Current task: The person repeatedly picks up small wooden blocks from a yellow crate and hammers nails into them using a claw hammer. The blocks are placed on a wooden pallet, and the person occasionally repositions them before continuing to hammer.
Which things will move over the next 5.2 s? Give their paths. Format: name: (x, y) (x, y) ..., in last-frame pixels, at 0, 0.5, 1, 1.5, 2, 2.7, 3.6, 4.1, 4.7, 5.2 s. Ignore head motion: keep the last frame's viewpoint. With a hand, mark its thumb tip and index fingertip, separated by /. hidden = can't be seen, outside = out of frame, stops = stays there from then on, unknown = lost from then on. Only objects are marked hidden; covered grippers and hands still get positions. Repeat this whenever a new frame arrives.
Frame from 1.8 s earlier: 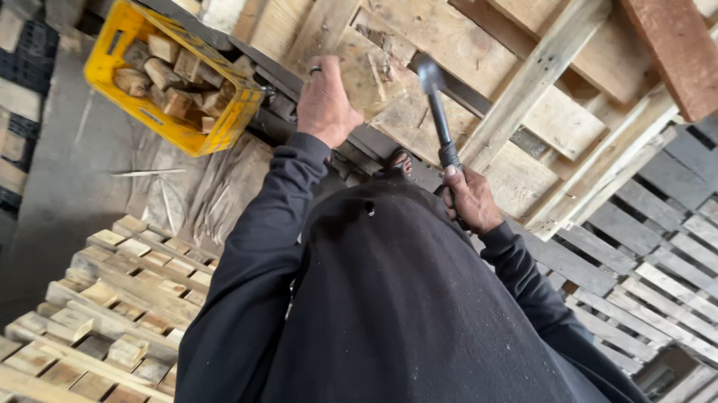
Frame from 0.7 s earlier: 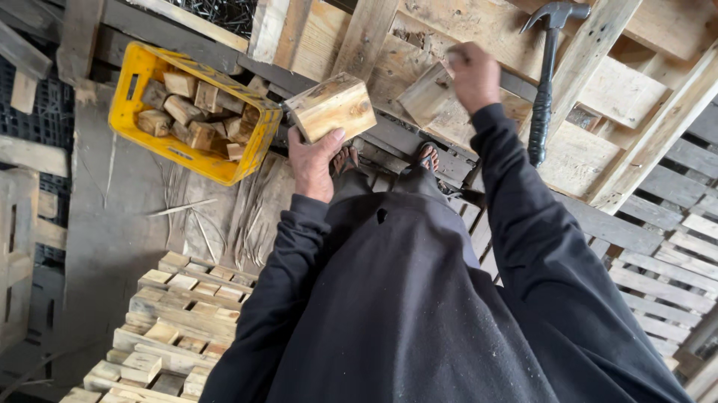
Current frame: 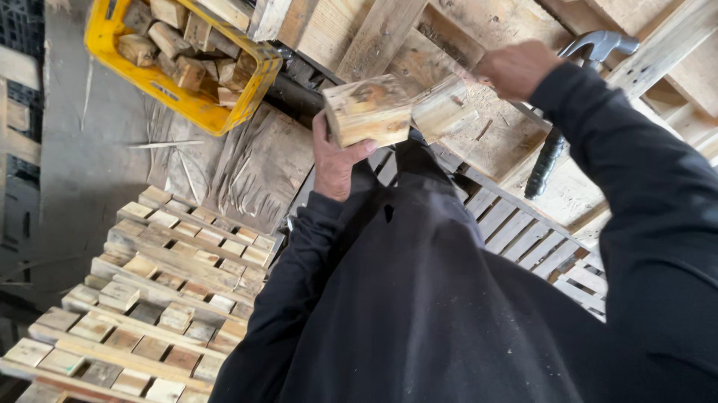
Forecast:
black claw hammer: (567, 112) (567, 112) (567, 112) (567, 112) (568, 87) (465, 166) (681, 331) (684, 317) (674, 344) (646, 282)
wooden block with brown knot: (368, 112) (356, 93) (405, 66) (337, 79) (406, 75) (419, 69) (468, 49) stops
small pale wooden block: (441, 109) (430, 108) (417, 87) (403, 66) hidden hidden hidden hidden hidden hidden
left hand: (374, 144)/(344, 107) (362, 131)/(332, 86) (401, 112)/(360, 53) (346, 113)/(308, 82) (422, 109)/(382, 46) (435, 103)/(401, 39) (464, 91)/(435, 24) (461, 97)/(432, 28) stops
right hand: (497, 76)/(485, 75) (418, 141)/(449, 74) (482, 119)/(519, 83) (406, 108)/(400, 73) (521, 147)/(558, 142) (458, 190)/(448, 194) (631, 313)/(614, 252) (663, 319)/(637, 240) (623, 315)/(613, 251) (576, 260)/(557, 214)

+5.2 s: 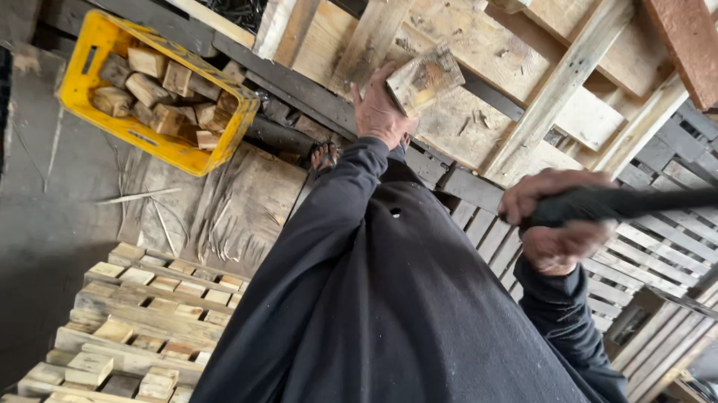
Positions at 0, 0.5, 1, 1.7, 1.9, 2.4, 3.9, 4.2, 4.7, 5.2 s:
black claw hammer: (634, 203) (445, 157) (645, 268) (448, 154) (474, 149) (456, 163) (667, 232) (475, 149) (498, 148) (437, 162)
wooden block with brown knot: (424, 81) (418, 81) (402, 88) (401, 92) (403, 91) (403, 92) (408, 106) (424, 101) (432, 99) (380, 118)
left hand: (422, 115)/(392, 66) (420, 118)/(393, 69) (402, 121)/(371, 74) (403, 123)/(376, 75) (404, 130)/(371, 72) (406, 123)/(381, 74) (409, 144)/(382, 92) (423, 137)/(400, 88) (420, 139)/(402, 93) (385, 145)/(355, 107)
right hand: (564, 228)/(537, 193) (440, 190)/(438, 193) (567, 246)/(546, 215) (451, 184)/(444, 195) (463, 193)/(455, 200) (453, 202)/(444, 213) (629, 236)/(595, 210) (477, 187)/(478, 186) (479, 187)/(472, 192) (438, 198)/(430, 209)

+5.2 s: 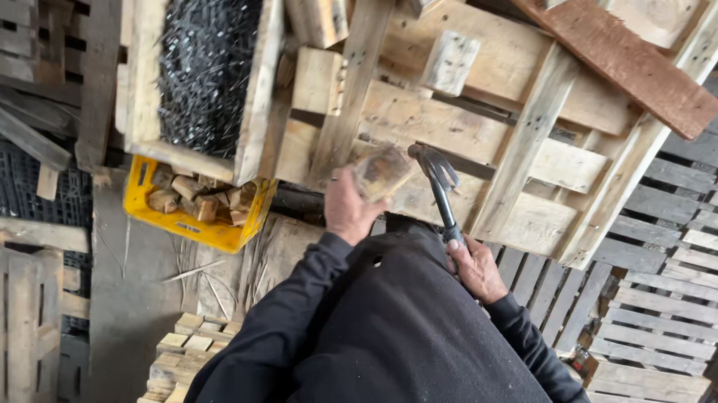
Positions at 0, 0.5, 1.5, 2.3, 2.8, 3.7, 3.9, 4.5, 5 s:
black claw hammer: (444, 207) (481, 178) (481, 169) (433, 217) (468, 216) (494, 213) (614, 358) (670, 371) (676, 354)
wooden block with brown knot: (383, 174) outside hidden hidden hidden hidden hidden hidden hidden
wooden block with nails and dark streak: (320, 81) (320, 81) (321, 92) (322, 162) (401, 163) (397, 161) (401, 159) (412, 155) (409, 164)
left hand: (391, 198)/(359, 167) (405, 25)/outside (325, 113)/(296, 110) (335, 166)/(334, 129) (396, 175)/(406, 148) (400, 175)/(383, 128) (407, 176)/(390, 126) (418, 174)/(402, 122) (411, 186)/(395, 131)
right hand: (454, 239)/(450, 250) (483, 205)/(484, 216) (475, 198)/(487, 193) (425, 252)/(431, 251) (447, 258)/(447, 257) (489, 256)/(475, 252) (531, 325)/(531, 286) (638, 382)/(607, 304) (653, 400)/(615, 321)

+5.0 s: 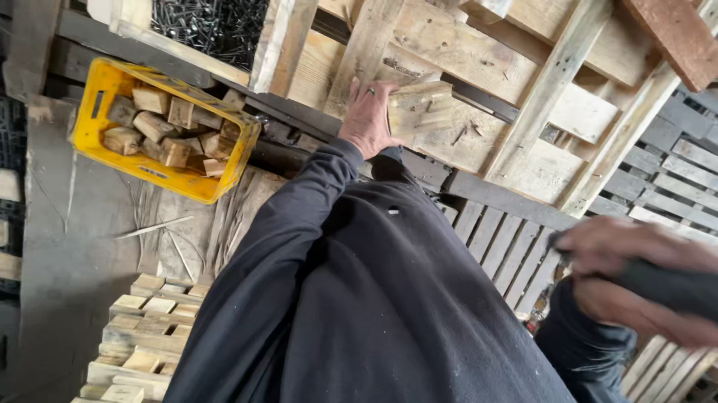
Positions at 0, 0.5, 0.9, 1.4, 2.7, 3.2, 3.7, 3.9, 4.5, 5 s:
black claw hammer: (668, 285) (605, 215) (460, 169) (357, 134) (415, 163) (392, 165) (228, 166) (323, 112) (370, 131) (368, 127)
wooden block with nails and dark streak: (421, 110) (420, 112) (413, 110) (328, 82) (353, 77) (339, 67) (303, 59) (285, 55) (317, 59) (308, 41)
left hand: (403, 146)/(393, 85) (404, 147)/(391, 92) (400, 145)/(387, 92) (320, 114)/(301, 75) (343, 118)/(312, 74) (337, 103)/(303, 66) unknown
right hand: (644, 326)/(613, 261) (549, 237)/(532, 224) (454, 203)/(451, 209) (365, 181)/(367, 185) (401, 191)/(397, 195) (374, 206)/(373, 188) (242, 201)/(252, 211) (299, 152)/(308, 160) (356, 155)/(353, 166) (357, 151)/(355, 165)

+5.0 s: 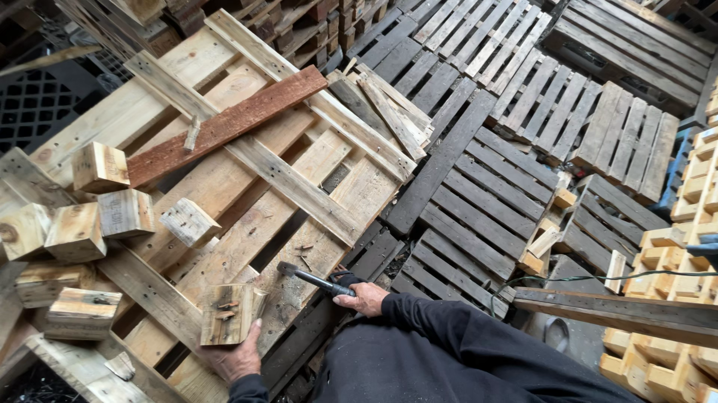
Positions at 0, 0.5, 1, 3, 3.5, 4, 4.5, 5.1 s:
black claw hammer: (319, 282) (345, 256) (454, 140) (356, 228) (483, 106) (431, 94) (434, 114) (368, 241)
wooden block with nails and dark streak: (228, 315) (251, 295) (272, 259) (276, 245) (275, 229) (288, 222) (286, 225) (281, 247)
left hand: (258, 326)/(202, 331) (291, 292)/(241, 295) (320, 246)/(262, 255) (331, 240)/(265, 246) (332, 223)/(262, 233) (338, 219)/(281, 224) (337, 218)/(283, 222) (335, 242)/(284, 245)
right hand: (335, 301)/(351, 303) (381, 282)/(366, 280) (481, 160)/(424, 166) (393, 229)/(399, 231) (513, 108)/(416, 125) (406, 137)/(398, 148) (451, 155)/(414, 171) (406, 245)/(411, 243)

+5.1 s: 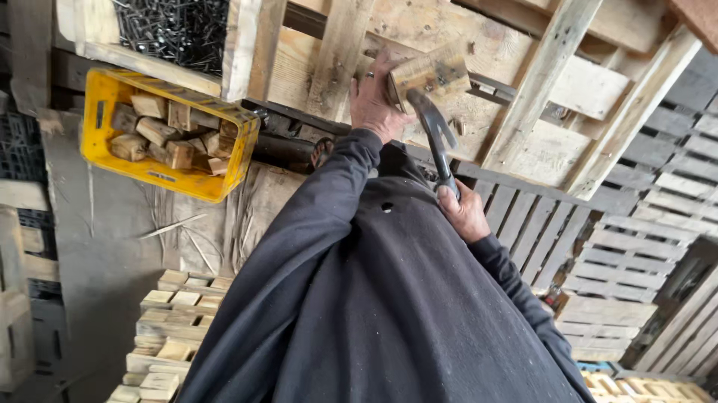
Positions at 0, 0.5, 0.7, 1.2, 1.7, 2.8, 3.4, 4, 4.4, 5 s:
black claw hammer: (438, 151) (642, 209) (700, 247) (670, 224) (498, 131) (463, 150) (419, 140) (423, 82) (401, 110) (401, 110)
wooden block with nails and dark streak: (430, 77) (401, 70) (401, 85) (407, 85) (405, 83) outside stops
wooden block with grey stripe: hidden hidden hidden hidden hidden outside (345, 44) (323, 60) (302, 76) (311, 87)
left hand: (424, 116)/(403, 60) (401, 107)/(363, 60) (400, 117)/(372, 69) (409, 121)/(377, 76) (407, 121)/(373, 74) outside (348, 79)/(331, 27) (311, 58)/(308, 26) (313, 57)/(298, 21) (323, 96)/(320, 53)
right hand: (448, 192)/(448, 194) (619, 223)/(588, 196) (706, 296)/(678, 254) (664, 245)/(612, 205) (487, 179)/(475, 192) (449, 188)/(444, 204) (391, 182)/(389, 187) (385, 134)/(405, 113) (393, 139)/(421, 112) (378, 142)/(399, 110)

